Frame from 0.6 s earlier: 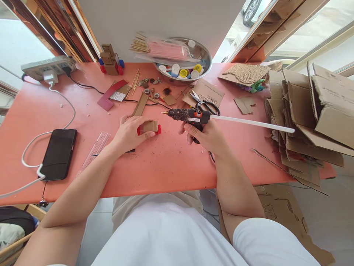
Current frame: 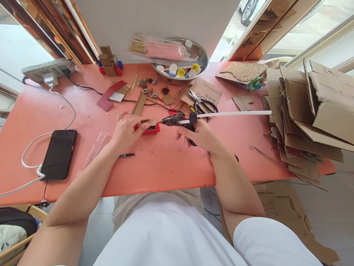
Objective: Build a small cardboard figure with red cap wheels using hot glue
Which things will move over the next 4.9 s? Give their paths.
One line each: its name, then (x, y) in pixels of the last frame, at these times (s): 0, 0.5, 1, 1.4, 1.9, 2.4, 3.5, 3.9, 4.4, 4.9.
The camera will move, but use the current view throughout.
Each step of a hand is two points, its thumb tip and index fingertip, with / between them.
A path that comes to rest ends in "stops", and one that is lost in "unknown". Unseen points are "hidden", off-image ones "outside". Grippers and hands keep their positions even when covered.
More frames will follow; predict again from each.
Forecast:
black hot glue gun: (181, 120) (178, 120) (177, 121) (177, 121) (178, 122) (179, 122) (181, 125) (180, 126) (177, 126) (174, 127)
left hand: (149, 123)/(151, 122) (146, 117)/(150, 120) (146, 116)/(152, 120) (146, 117)/(151, 120) (147, 117)/(152, 120) (147, 117)/(151, 120) (147, 118)/(151, 121) (147, 118)/(151, 120) (145, 126)/(147, 119) (143, 124)/(149, 123)
right hand: (170, 130)/(177, 131) (164, 127)/(170, 128) (165, 127)/(169, 129) (163, 127)/(174, 131) (163, 128)/(175, 134) (164, 129)/(177, 134) (167, 132)/(182, 140) (165, 134)/(180, 141) (161, 136)/(178, 141) (159, 136)/(174, 141)

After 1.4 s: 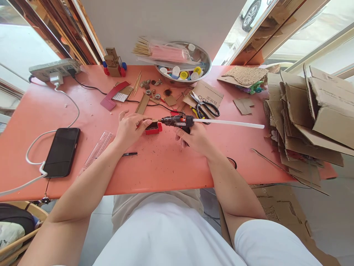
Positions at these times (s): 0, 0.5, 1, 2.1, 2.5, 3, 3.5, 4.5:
black hot glue gun: (179, 122) (180, 123) (181, 123) (183, 126) (181, 127) (177, 127) (173, 128) (166, 130)
left hand: (149, 117)/(154, 120) (149, 117)/(154, 120) (149, 118)/(153, 121) (149, 118)/(153, 122) (149, 118)/(154, 121) (147, 126)/(150, 120) (145, 124)/(151, 123) (147, 121)/(152, 124)
right hand: (166, 128)/(176, 132) (165, 128)/(177, 135) (167, 129)/(179, 134) (169, 133)/(184, 140) (168, 134)/(182, 142) (164, 136)/(180, 142) (161, 136)/(176, 142) (156, 134)/(167, 141)

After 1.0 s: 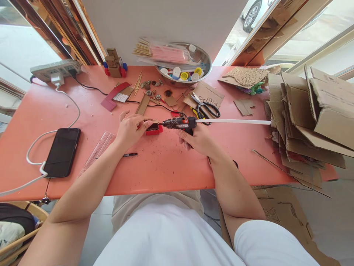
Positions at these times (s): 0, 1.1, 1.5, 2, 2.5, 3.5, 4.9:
black hot glue gun: (181, 124) (184, 127) (182, 128) (177, 128) (174, 129) (166, 131) (178, 134)
left hand: (150, 118)/(154, 121) (150, 119)/(153, 122) (150, 119)/(154, 121) (148, 126)/(150, 120) (146, 125)/(152, 124) stops
right hand: (167, 130)/(180, 135) (170, 134)/(185, 141) (169, 135)/(183, 142) (164, 137)/(180, 143) (162, 137)/(176, 143) (157, 135)/(167, 142) (166, 144)/(177, 147)

